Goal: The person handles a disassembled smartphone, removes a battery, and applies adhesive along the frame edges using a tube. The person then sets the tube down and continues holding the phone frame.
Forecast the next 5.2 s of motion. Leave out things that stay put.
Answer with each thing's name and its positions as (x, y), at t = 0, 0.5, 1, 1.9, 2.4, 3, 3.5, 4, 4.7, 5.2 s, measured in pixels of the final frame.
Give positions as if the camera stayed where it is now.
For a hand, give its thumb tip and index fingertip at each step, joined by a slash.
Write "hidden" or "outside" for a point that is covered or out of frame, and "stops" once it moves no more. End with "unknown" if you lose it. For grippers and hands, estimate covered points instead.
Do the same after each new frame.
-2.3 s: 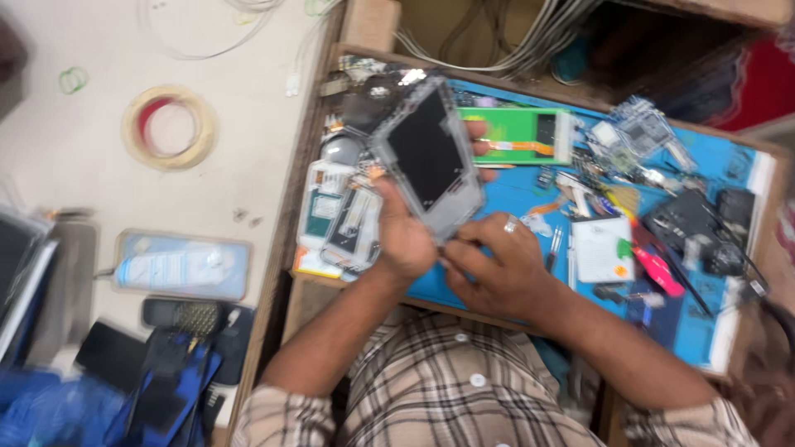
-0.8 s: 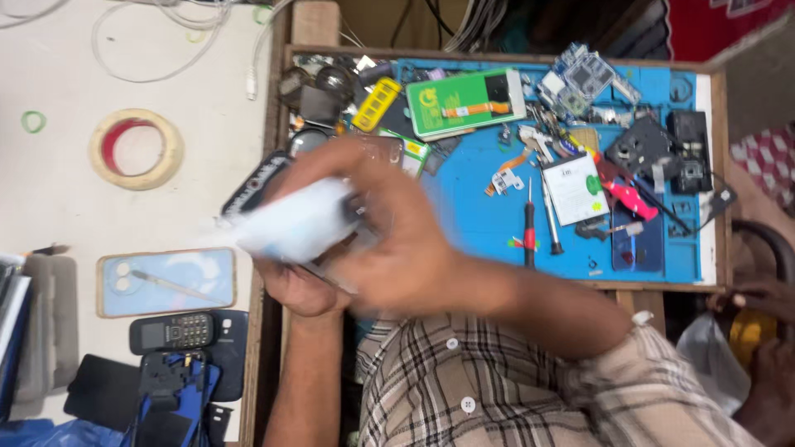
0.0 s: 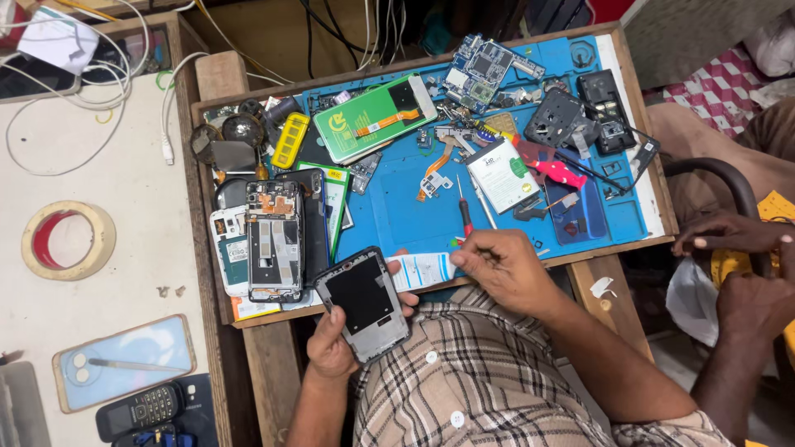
grey and black smartphone frame: (363, 304) (340, 302) (298, 296) (339, 297) (292, 298) (347, 296) (362, 290) (388, 284) (390, 286) (368, 267)
white and blue adhesive tube: (416, 271) (393, 263) (352, 253) (374, 257) (344, 254) (405, 271) (504, 211) (497, 217) (510, 225) (506, 242)
small black tube cap: (470, 260) (479, 249) (425, 172) (418, 177) stops
left hand: (334, 305)/(376, 253) (294, 296)/(351, 248) (254, 301)/(301, 242) (343, 327)/(356, 255) (256, 309)/(305, 245) (297, 287)/(369, 247) (304, 278)/(388, 239) (355, 269)/(406, 237) (360, 272)/(424, 239) (306, 247)/(382, 211)
right hand: (460, 254)/(462, 266) (464, 255)/(464, 242) (412, 190)/(411, 174) (433, 237)/(438, 235) (467, 255)/(467, 258) (474, 313)/(471, 264) (478, 240)/(472, 223) (516, 200)/(484, 209) (533, 200)/(500, 217) (518, 210)/(489, 239)

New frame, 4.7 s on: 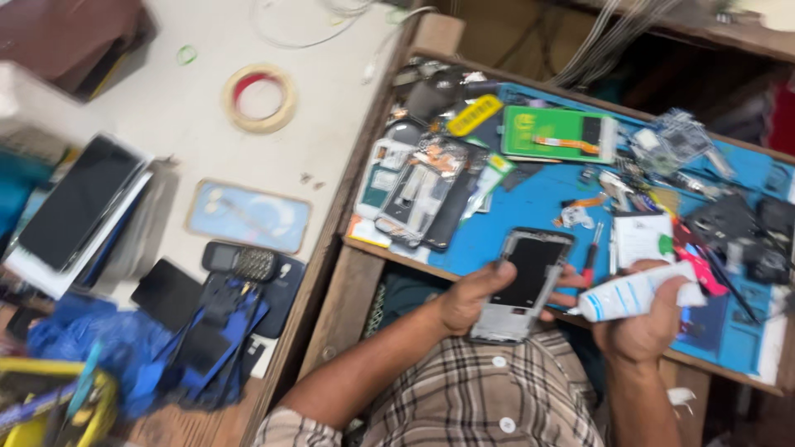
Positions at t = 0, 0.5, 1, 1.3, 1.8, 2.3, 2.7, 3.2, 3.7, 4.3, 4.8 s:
grey and black smartphone frame: (522, 286) (510, 259) (531, 268) (526, 273) stops
white and blue adhesive tube: (638, 293) (644, 305) (650, 299) (582, 293) (552, 300) (553, 303) (553, 300) (548, 301) stops
left hand: (511, 259)/(569, 262) (469, 215)/(543, 218) (472, 216)/(556, 216) (463, 226)/(554, 224) (459, 229)/(549, 226) (460, 234)/(555, 229) (462, 235)/(557, 231) (460, 234)/(556, 230) (462, 233)/(557, 230) stops
right hand: (686, 281)/(636, 280) (673, 282)/(631, 293) (671, 288)/(606, 252) (581, 287)/(548, 243) (545, 295)/(534, 247) (548, 297)/(539, 250) (548, 290)/(542, 247) (541, 292)/(535, 249) (540, 289)/(534, 249) (532, 295)/(525, 252) (537, 293)/(525, 252)

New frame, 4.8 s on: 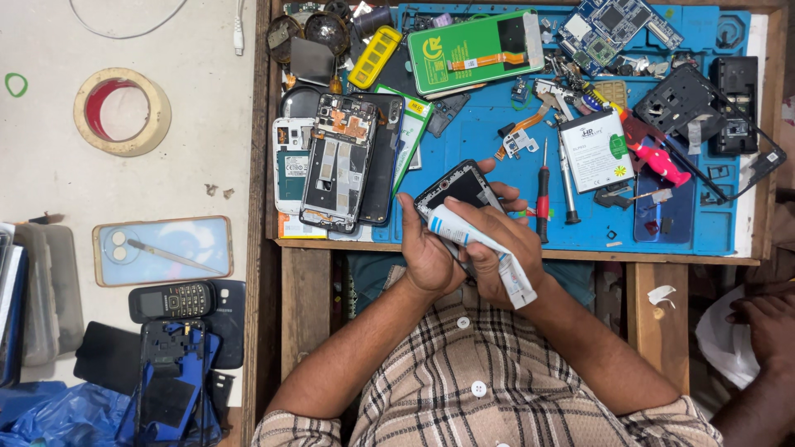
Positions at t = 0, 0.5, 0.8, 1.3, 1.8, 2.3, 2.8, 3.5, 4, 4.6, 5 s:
grey and black smartphone frame: (462, 222) (462, 222) (463, 222) (465, 226) (479, 220) (478, 246) (465, 225) (463, 243) stops
white and blue adhesive tube: (482, 251) (488, 248) (492, 245) (494, 244) (566, 222) (612, 195) (576, 233) (504, 288) stops
left hand: (390, 192)/(490, 164) (391, 191)/(492, 165) (392, 188)/(495, 165) (398, 184)/(496, 171) (406, 158)/(511, 152) (451, 162)/(518, 160) (454, 159)/(501, 152) (449, 193)/(485, 202) (447, 200)/(483, 207) stops
right hand: (472, 244)/(454, 200) (479, 238)/(455, 197) (481, 231)/(456, 194) (488, 231)/(461, 199) (570, 216)/(514, 188) (604, 188)/(563, 165) (555, 232)/(535, 192) (475, 292)/(469, 251) (471, 285)/(466, 248) (476, 280)/(473, 246) (479, 280)/(475, 245)

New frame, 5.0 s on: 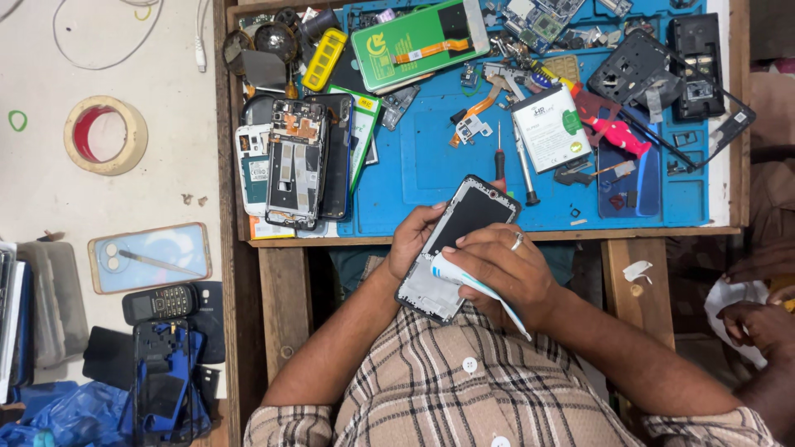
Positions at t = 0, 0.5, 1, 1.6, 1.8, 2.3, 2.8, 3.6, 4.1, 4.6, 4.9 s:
white and blue adhesive tube: (481, 291) (480, 286) (484, 272) (491, 267) (490, 267) (495, 259) (505, 250) (507, 245) (504, 250) (510, 241) (514, 236)
right hand: (459, 286)/(451, 250) (461, 281)/(453, 247) (464, 269)/(460, 236) (470, 263)/(466, 229) (470, 263)/(466, 229) (475, 258)/(473, 223) (482, 246)/(482, 213) (485, 243)/(484, 207) (484, 245)/(483, 208) (491, 233)/(490, 197) (495, 226)/(497, 191)

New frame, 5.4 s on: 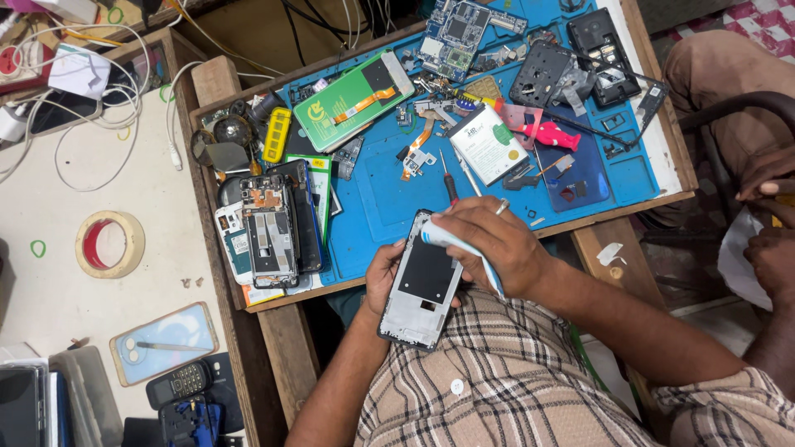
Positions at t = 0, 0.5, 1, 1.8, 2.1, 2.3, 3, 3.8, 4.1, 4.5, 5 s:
grey and black smartphone frame: (422, 279) (423, 281) (419, 266) (390, 176) (429, 201) (428, 196) (435, 201) stops
white and blue adhesive tube: (466, 251) (470, 241) (569, 181) (489, 281) (482, 228) (470, 236) (467, 240) (466, 246) (463, 251) stops
left hand: (398, 240)/(449, 240) (399, 242)/(453, 240) (384, 224)/(433, 195) (326, 163)/(396, 121) (378, 165)/(435, 152) (379, 164)/(435, 154) (388, 163)/(445, 155) stops
right hand: (449, 249)/(438, 216) (453, 237)/(445, 209) (542, 168)/(509, 152) (450, 265)/(436, 237) (440, 220)/(429, 194) (433, 226)/(424, 200) (430, 231)/(419, 211) (431, 234)/(420, 214) (428, 237)/(418, 220) (425, 243)/(417, 225) (424, 246)/(417, 226)

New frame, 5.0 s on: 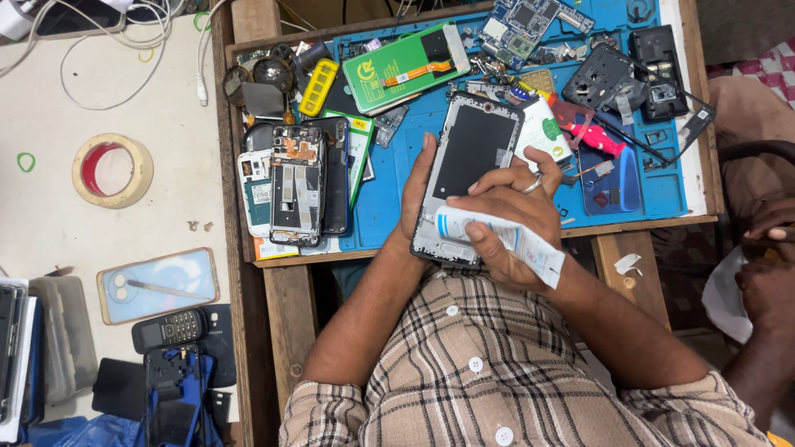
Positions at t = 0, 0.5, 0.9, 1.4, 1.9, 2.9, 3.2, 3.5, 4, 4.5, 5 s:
grey and black smartphone frame: (467, 179) (466, 179) (465, 179) (465, 176) (446, 166) (452, 171) stops
white and blue adhesive tube: (499, 240) (491, 253) (490, 255) (483, 265) (518, 254) (494, 249) (493, 256) (495, 260) (493, 258) (498, 249) (542, 235)
left hand: (426, 137)/(483, 137) (424, 136)/(485, 136) (425, 134)/(486, 135) (425, 133)/(484, 134) (396, 130)/(470, 110) (400, 136)/(475, 122) (402, 137)/(474, 121) (405, 136)/(477, 121) (406, 136)/(478, 121) (410, 136)/(481, 128) (404, 135)/(475, 118)
right hand: (463, 223)/(454, 204) (455, 236)/(446, 214) (453, 237)/(445, 217) (448, 251)/(438, 228) (471, 243)/(468, 212) (455, 237)/(448, 217) (453, 245)/(445, 228) (452, 249)/(447, 233) (451, 252)/(446, 238) (457, 249)/(454, 238) (505, 238)/(488, 227)

